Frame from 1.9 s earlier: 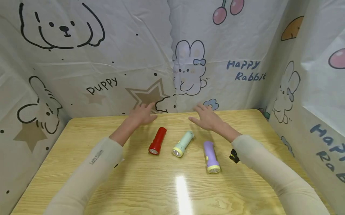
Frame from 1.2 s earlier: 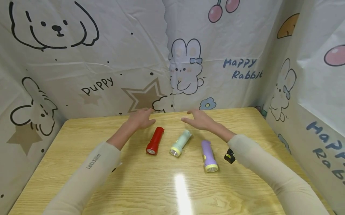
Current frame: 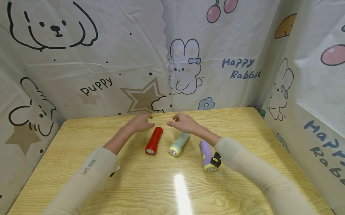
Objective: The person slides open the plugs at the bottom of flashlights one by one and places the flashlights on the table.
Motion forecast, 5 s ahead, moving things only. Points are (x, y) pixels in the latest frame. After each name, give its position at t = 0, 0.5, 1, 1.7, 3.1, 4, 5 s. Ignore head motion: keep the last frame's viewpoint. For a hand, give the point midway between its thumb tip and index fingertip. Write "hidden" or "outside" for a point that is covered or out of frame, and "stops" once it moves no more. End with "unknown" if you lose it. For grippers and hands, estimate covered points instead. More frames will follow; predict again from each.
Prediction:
left hand: (150, 120) (149, 121) (150, 122) (150, 124) (154, 126) stops
right hand: (167, 120) (166, 122) (164, 125) (159, 129) (159, 135) (156, 137) (155, 138)

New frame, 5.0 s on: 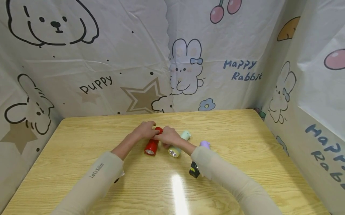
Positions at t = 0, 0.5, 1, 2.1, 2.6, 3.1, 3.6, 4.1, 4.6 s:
red flashlight: (154, 141) (153, 141) (154, 140) (159, 131) (161, 130) (161, 127) (160, 125) stops
left hand: (154, 127) (155, 127) (155, 129) (155, 119) (155, 118) (155, 117) stops
right hand: (154, 138) (153, 138) (152, 138) (156, 128) (157, 126) (158, 125) (157, 121) stops

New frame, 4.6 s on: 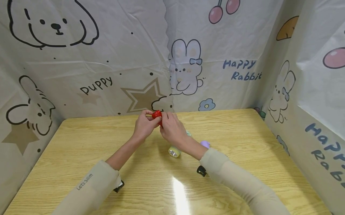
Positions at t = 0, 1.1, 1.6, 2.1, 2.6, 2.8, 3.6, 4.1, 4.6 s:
red flashlight: (161, 124) (162, 122) (163, 122) (164, 121) (165, 120) stops

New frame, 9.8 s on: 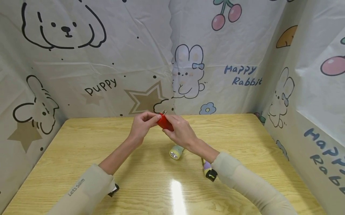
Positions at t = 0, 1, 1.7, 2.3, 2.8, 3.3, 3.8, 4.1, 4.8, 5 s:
red flashlight: (168, 125) (167, 127) (168, 130) (166, 133) (166, 134) (165, 135) (165, 136) (164, 137) stops
right hand: (160, 124) (161, 124) (160, 127) (159, 129) (159, 130) (159, 130) (158, 131) (158, 131) stops

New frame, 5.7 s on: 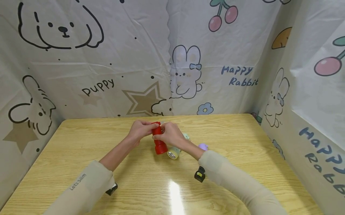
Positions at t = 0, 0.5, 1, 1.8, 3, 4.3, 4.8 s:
red flashlight: (158, 139) (158, 140) (157, 141) (155, 142) stops
left hand: (153, 125) (153, 126) (152, 127) (151, 128) (151, 129) stops

